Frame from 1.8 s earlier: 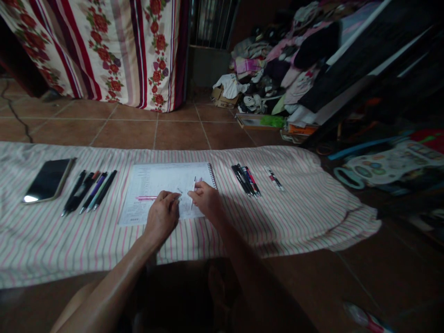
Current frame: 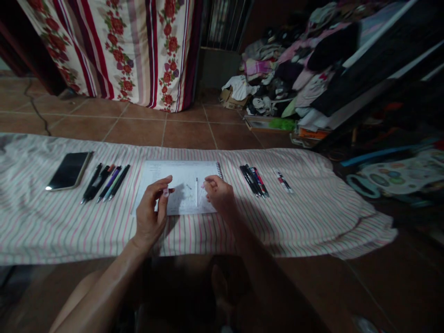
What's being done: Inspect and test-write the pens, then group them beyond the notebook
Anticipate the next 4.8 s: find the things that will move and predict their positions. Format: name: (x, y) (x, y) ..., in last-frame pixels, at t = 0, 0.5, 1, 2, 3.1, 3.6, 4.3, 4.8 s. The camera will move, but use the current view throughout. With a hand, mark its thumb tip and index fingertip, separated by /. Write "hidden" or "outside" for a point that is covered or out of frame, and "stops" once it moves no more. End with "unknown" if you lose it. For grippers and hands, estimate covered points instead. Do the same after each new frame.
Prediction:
pink pen barrel: (164, 191) (154, 188) (135, 181) (173, 174) (167, 184) (172, 189) (170, 191) (166, 192)
white pen refill with dark tip: (197, 191) (197, 191) (197, 191) (197, 191) (197, 191) (196, 189) (197, 187) (203, 176)
left hand: (168, 194)/(168, 187) (164, 192)/(159, 187) (152, 188)/(145, 186) (180, 175)/(175, 174) (169, 184)/(170, 181) (173, 189)/(176, 189) (179, 193)/(182, 189) (188, 198)/(188, 198)
right hand: (206, 183)/(204, 181) (206, 182)/(204, 180) (205, 183)/(203, 181) (199, 186)/(197, 185) (197, 191)/(201, 194) (200, 194)/(201, 196) (201, 193)/(201, 193) (202, 184)/(203, 186)

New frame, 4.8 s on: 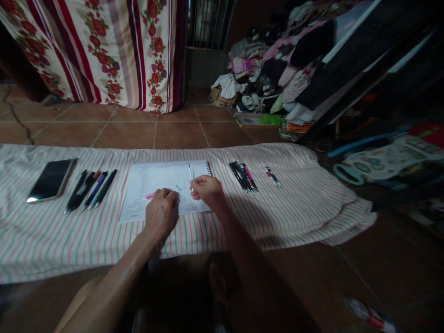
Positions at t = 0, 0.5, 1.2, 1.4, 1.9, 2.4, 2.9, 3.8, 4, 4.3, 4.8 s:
left hand: (177, 198)/(178, 199) (177, 195)/(179, 197) (179, 191)/(179, 193) (180, 191)/(180, 193) (179, 191)/(179, 193) (180, 191)/(180, 193) (180, 191)/(180, 194) stops

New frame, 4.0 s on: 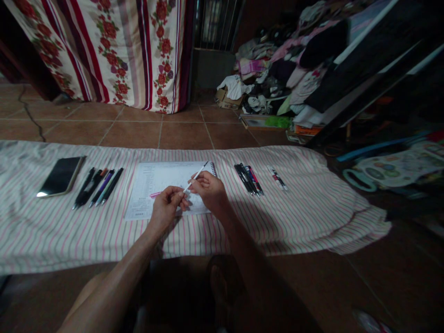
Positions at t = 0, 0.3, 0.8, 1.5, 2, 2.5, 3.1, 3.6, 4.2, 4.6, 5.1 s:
pink pen barrel: (159, 194) (159, 194) (159, 194) hidden hidden hidden hidden hidden (162, 192) (165, 191) (170, 191)
left hand: (187, 192)/(185, 194) (187, 191)/(185, 194) (188, 193)/(185, 192) (185, 192)/(182, 193) (183, 193)/(181, 196) (183, 193)/(182, 196) (183, 193)/(180, 193) (180, 192)/(178, 190) (162, 185)/(164, 185) (163, 193)/(165, 190) (167, 193)/(169, 190)

